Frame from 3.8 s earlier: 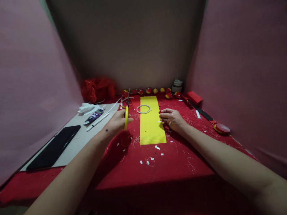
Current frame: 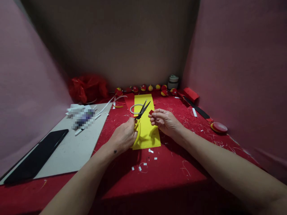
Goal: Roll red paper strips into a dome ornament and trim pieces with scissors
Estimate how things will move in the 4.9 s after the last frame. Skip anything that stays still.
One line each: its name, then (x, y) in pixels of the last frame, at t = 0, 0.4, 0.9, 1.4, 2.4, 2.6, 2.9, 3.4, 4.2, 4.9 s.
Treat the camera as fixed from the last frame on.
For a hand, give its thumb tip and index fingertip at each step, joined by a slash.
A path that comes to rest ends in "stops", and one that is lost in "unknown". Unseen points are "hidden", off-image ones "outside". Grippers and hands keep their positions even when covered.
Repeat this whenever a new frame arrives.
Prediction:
yellow-handled scissors: (138, 120) (138, 119) (136, 117) (135, 117) (136, 118) (136, 117) (138, 119) (140, 122) (142, 126) (142, 127)
small red paper piece: (151, 112) (151, 113) (150, 116) (146, 122) (147, 119) (149, 118) (149, 117) (150, 115) stops
left hand: (137, 129)/(136, 128) (135, 128)/(135, 128) (137, 127)/(136, 127) (136, 127)/(137, 121) (134, 126)/(133, 126) (134, 127)/(134, 126) (135, 128)/(135, 126) (136, 130)/(135, 130) (138, 134)/(136, 134) (138, 135)/(136, 135)
right hand: (152, 115)/(154, 113) (152, 115)/(154, 113) (150, 119)/(153, 114) (148, 123)/(149, 121) (149, 119)/(150, 119) (149, 121)/(151, 117) (149, 121)/(153, 116) (150, 119)/(152, 114) (152, 116)/(155, 112) (152, 118)/(154, 112)

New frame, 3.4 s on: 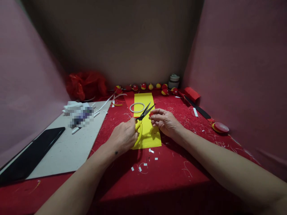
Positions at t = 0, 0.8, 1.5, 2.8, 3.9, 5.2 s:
left hand: (136, 129)/(135, 128) (138, 133)/(136, 133) (138, 134)/(136, 134) (139, 135)/(137, 134) (139, 135)/(136, 134) (135, 135)/(135, 134)

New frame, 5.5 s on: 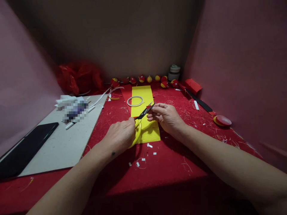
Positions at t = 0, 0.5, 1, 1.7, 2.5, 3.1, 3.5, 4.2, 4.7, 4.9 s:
yellow-handled scissors: (139, 119) (139, 119) (139, 119) (139, 119) (132, 109) (126, 105) (127, 104) (130, 107) (139, 117) (140, 119)
small red paper piece: (149, 107) (149, 108) (150, 108) (150, 109) (146, 113) (142, 119) (143, 119) (142, 119) (149, 107) (150, 107)
left hand: (131, 130)/(131, 128) (131, 128)/(131, 127) (132, 128)/(131, 127) (131, 128)/(131, 128) (138, 119)/(138, 117) (142, 117)/(138, 111) (143, 118)/(140, 110) (142, 118)/(140, 114) (137, 128)/(134, 128) (138, 129)/(135, 129)
right hand: (151, 109)/(152, 108) (150, 109)/(152, 109) (148, 112)/(149, 111) (150, 111)/(151, 112) (146, 115)/(149, 114) (144, 120)/(145, 118) (144, 121)/(144, 120) (141, 121)/(144, 121) (150, 106)/(153, 107) (150, 107)/(154, 108)

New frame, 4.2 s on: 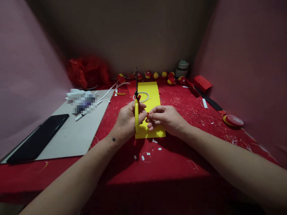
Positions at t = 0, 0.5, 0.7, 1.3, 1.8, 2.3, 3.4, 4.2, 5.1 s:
yellow-handled scissors: (137, 102) (145, 113) (146, 114) (145, 114) (146, 114) (140, 106) (133, 108) (134, 109) (132, 100)
small red paper piece: (148, 114) (156, 102) (157, 103) (157, 103) (157, 103) (154, 108) (148, 116) (148, 115) (148, 112)
left hand: (149, 112)/(146, 109) (143, 123)/(140, 123) (143, 124)/(140, 123) (142, 124)/(139, 123) (141, 125)/(139, 123) (143, 117)/(143, 117) (148, 117)/(144, 113) (148, 116)/(147, 115) (148, 114)/(144, 108)
right hand: (147, 115)/(151, 116) (157, 101)/(160, 102) (157, 102)/(161, 103) (157, 104)/(159, 104) (157, 103)/(161, 103) (154, 107)/(157, 106) (149, 115)/(148, 111) (148, 116)/(149, 115) (149, 112)/(150, 114)

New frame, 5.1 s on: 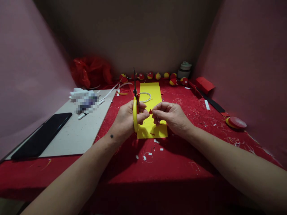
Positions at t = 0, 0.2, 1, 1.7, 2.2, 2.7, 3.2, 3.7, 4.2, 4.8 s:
yellow-handled scissors: (135, 100) (137, 100) (136, 100) (147, 115) stops
small red paper piece: (151, 112) (150, 113) (153, 111) (162, 100) (161, 102) (160, 103) stops
left hand: (151, 114)/(147, 108) (151, 114)/(147, 108) (146, 112)/(146, 108) (148, 127)/(143, 125) (146, 126)/(142, 124) (147, 127)/(142, 123) (147, 128)/(142, 124) (146, 126)/(142, 124) stops
right hand: (152, 112)/(153, 114) (151, 114)/(153, 113) (154, 110)/(155, 107) (163, 100)/(166, 99) (161, 102)/(165, 101) (161, 104)/(164, 102) (161, 104)/(164, 102) stops

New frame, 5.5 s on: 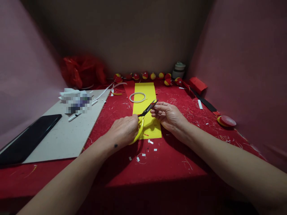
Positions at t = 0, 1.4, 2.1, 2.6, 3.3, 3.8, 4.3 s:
yellow-handled scissors: (142, 116) (130, 104) (134, 105) (134, 104) (125, 99) (131, 104) (133, 104)
small red paper piece: (153, 106) (149, 108) (144, 117) (144, 116) (140, 110) (144, 113) (148, 107)
left hand: (140, 128)/(136, 126) (143, 114)/(140, 111) (146, 118)/(144, 114) (145, 114)/(143, 111) (140, 110)/(138, 106) (145, 113)/(142, 108) (140, 115)/(140, 109)
right hand: (154, 107)/(157, 104) (150, 110)/(150, 104) (145, 115)/(148, 110) (144, 115)/(147, 118) (149, 113)/(150, 107) (143, 115)/(148, 115) (148, 108)/(151, 108)

